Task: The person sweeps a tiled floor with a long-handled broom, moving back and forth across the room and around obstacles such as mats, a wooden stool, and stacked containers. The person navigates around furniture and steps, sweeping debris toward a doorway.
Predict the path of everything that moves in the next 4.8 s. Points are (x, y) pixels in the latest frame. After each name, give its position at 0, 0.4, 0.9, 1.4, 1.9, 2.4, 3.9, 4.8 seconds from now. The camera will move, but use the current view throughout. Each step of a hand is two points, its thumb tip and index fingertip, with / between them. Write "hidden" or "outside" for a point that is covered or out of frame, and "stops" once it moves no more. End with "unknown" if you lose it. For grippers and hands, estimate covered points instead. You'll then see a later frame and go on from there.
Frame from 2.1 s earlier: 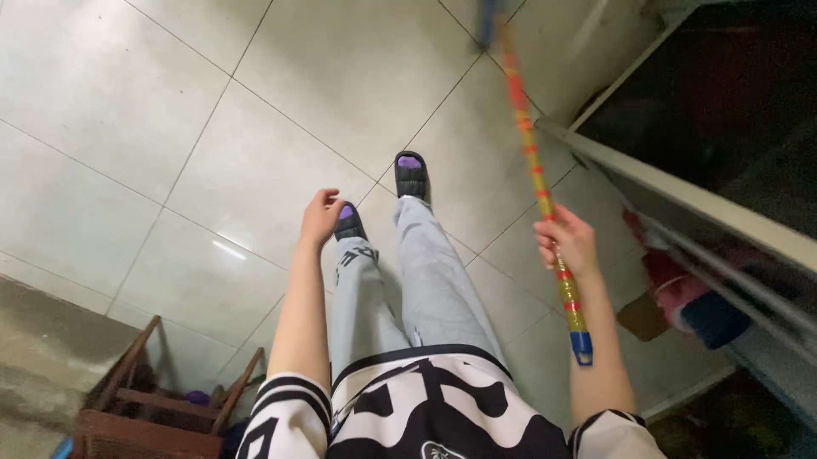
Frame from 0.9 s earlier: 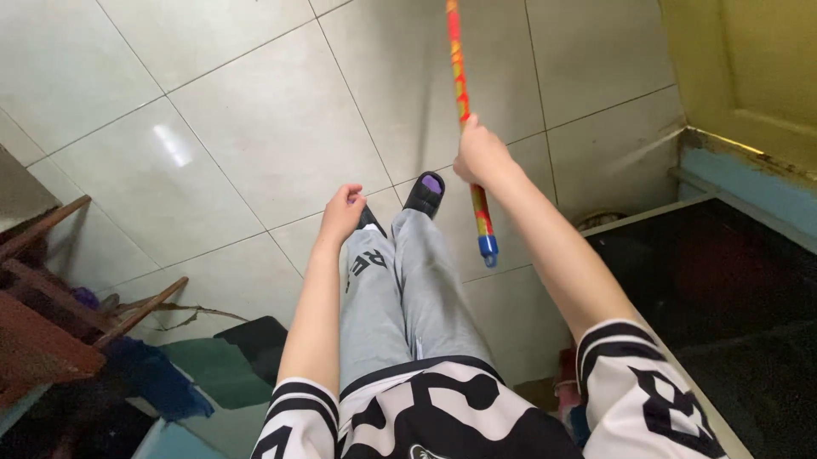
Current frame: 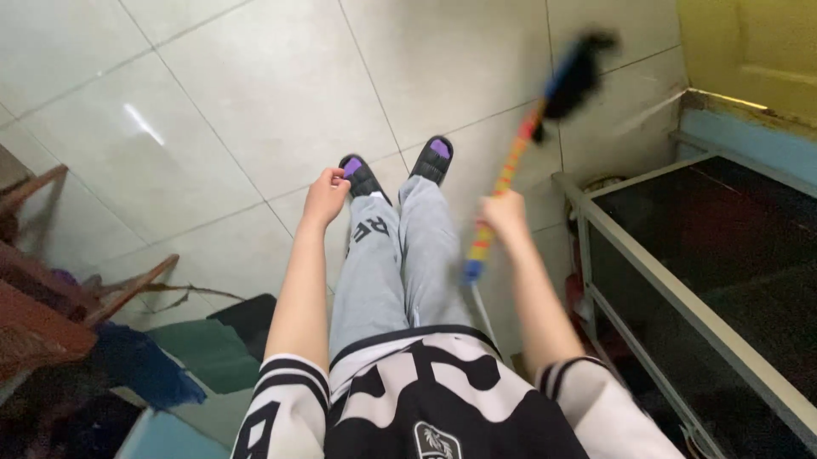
broom with red-yellow handle and blue head: (521, 143) (369, 67) (472, 192) (241, 91) outside outside outside outside
left hand: (347, 182)/(345, 173) (310, 197)/(309, 188) (259, 223)/(259, 212) (255, 224)/(256, 214) (236, 152)/(235, 142) outside outside outside/(99, 5)
right hand: (481, 204)/(484, 203) (380, 118)/(392, 83) (472, 240)/(467, 246) (259, 128)/(260, 110) (465, 22)/outside outside outside outside

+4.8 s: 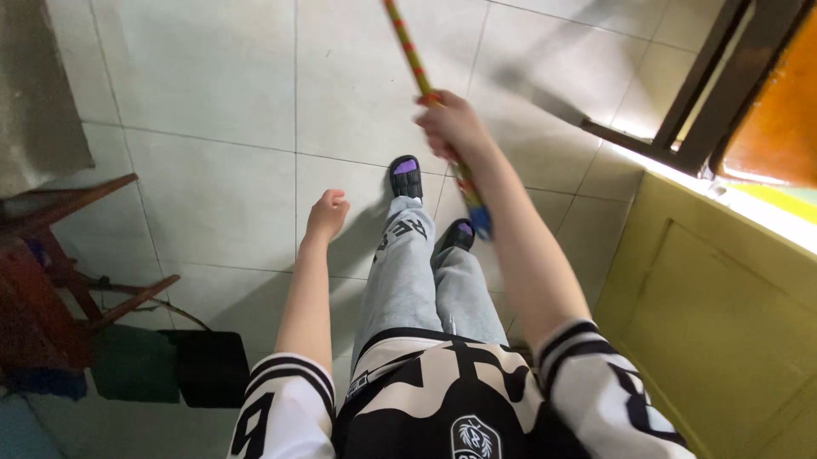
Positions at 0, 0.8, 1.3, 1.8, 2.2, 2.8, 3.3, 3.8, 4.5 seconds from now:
broom with red-yellow handle and blue head: (419, 74) (339, 116) (400, 133) (448, 256) (336, 25) (379, 294) (202, 136) (129, 190) outside
left hand: (347, 204)/(341, 195) (325, 229)/(321, 222) (340, 209)/(337, 202) (378, 218)/(374, 215) (390, 237)/(387, 232) (293, 277)/(290, 272) (309, 288)/(312, 281) (261, 261)/(267, 254) (147, 85)/(160, 85)
right hand: (418, 119)/(418, 100) (355, 157)/(354, 163) (485, 187)/(500, 196) (488, 243)/(491, 241) (385, 27)/(380, 23) (408, 281)/(409, 278) (231, 138)/(235, 127) (174, 186)/(171, 181) outside

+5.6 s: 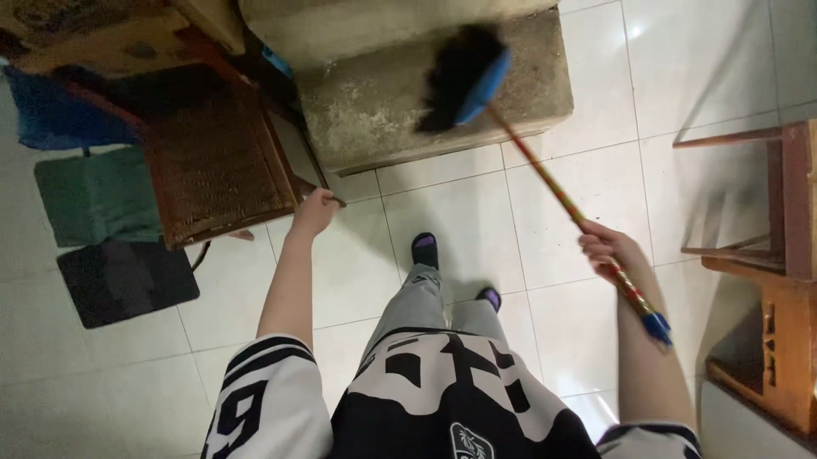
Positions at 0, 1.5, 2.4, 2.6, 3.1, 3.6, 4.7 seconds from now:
broom with red-yellow handle and blue head: (555, 187) (731, 108) (695, 0) (627, 72) (743, 62) (574, 198) (566, 385)
left hand: (339, 207)/(333, 199) (423, 185)/(416, 183) (386, 122)/(377, 118) (395, 120)/(385, 115) (428, 142)/(422, 138) (446, 177)/(435, 169) (459, 217)/(453, 208)
right hand: (580, 227)/(571, 222) (755, 229)/(730, 183) (698, 89)/(698, 76) (652, 167)/(651, 157) (756, 134)/(736, 110) (648, 290)/(639, 287) (532, 421)/(529, 424)

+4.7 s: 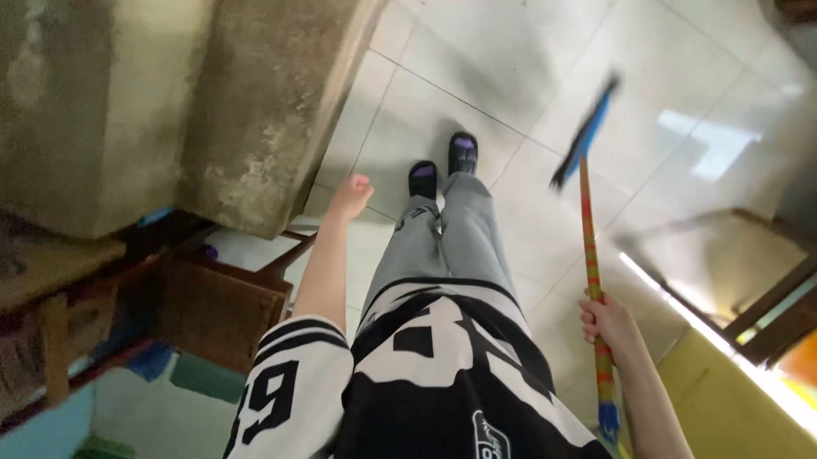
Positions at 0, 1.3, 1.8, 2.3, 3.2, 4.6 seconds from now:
broom with red-yellow handle and blue head: (590, 236) (678, 301) (699, 196) (767, 269) outside outside
left hand: (374, 188)/(367, 180) (529, 201)/(519, 191) (596, 209)/(584, 199) (594, 176)/(582, 166) (684, 178)/(670, 172) (676, 201)/(661, 192)
right hand: (580, 296)/(582, 296) (648, 328)/(640, 330) (688, 255)/(679, 248) (739, 285)/(731, 282) outside outside

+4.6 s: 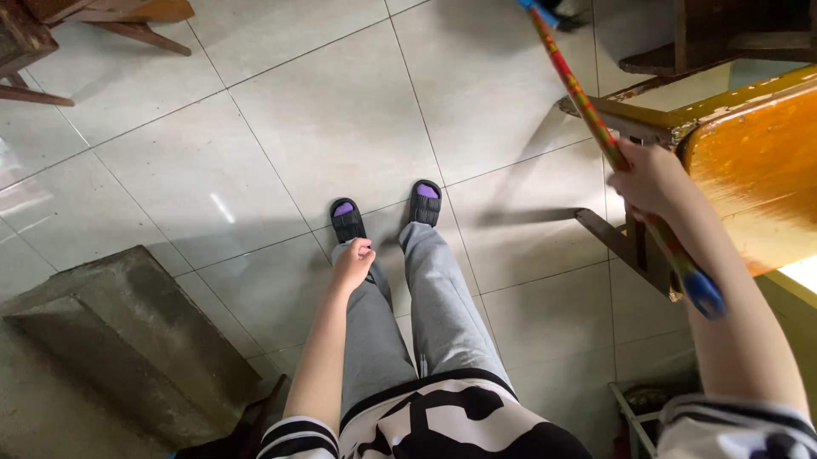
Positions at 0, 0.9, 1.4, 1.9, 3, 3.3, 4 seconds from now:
broom with red-yellow handle and blue head: (603, 134) (414, 172) (562, 144) (311, 227) (289, 104) (250, 84) (284, 189)
left hand: (375, 252)/(371, 243) (378, 254)/(374, 245) (354, 267)/(354, 259) (323, 277)/(322, 268) (271, 266)/(274, 259) (266, 265)/(273, 258) (285, 265)/(288, 257)
right hand: (607, 189)/(609, 163) (452, 245)/(448, 211) (559, 193)/(555, 200) (334, 275)/(339, 251) (314, 151)/(314, 137) (256, 89)/(246, 82) (327, 234)/(321, 201)

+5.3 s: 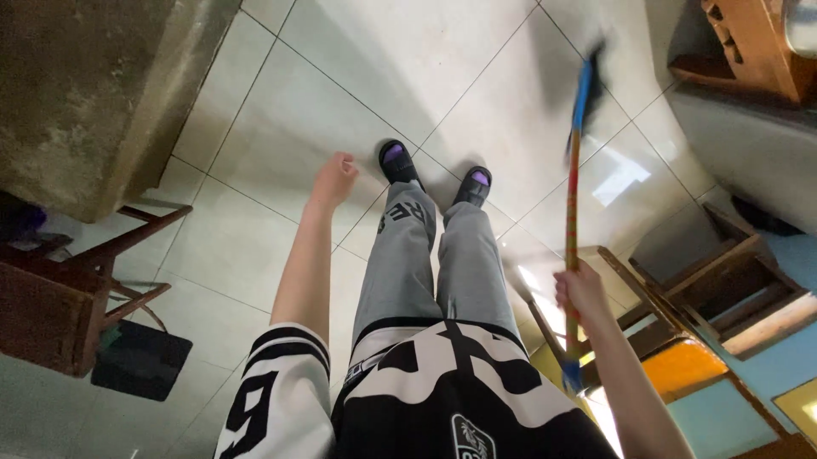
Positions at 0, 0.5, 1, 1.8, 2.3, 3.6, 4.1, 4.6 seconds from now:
broom with red-yellow handle and blue head: (572, 210) (378, 88) (576, 154) (560, 37) outside (582, 49) outside outside
left hand: (355, 171)/(350, 160) (345, 201)/(342, 194) (339, 189)/(335, 180) (411, 145)/(406, 138) (387, 137)/(384, 133) (367, 119)/(359, 114) (294, 97)/(291, 94) (274, 45)/(272, 46)
right hand: (559, 270)/(559, 264) (373, 111)/(390, 130) (571, 243)/(582, 216) (585, 97)/(569, 74) outside (613, 154)/(625, 161) outside outside

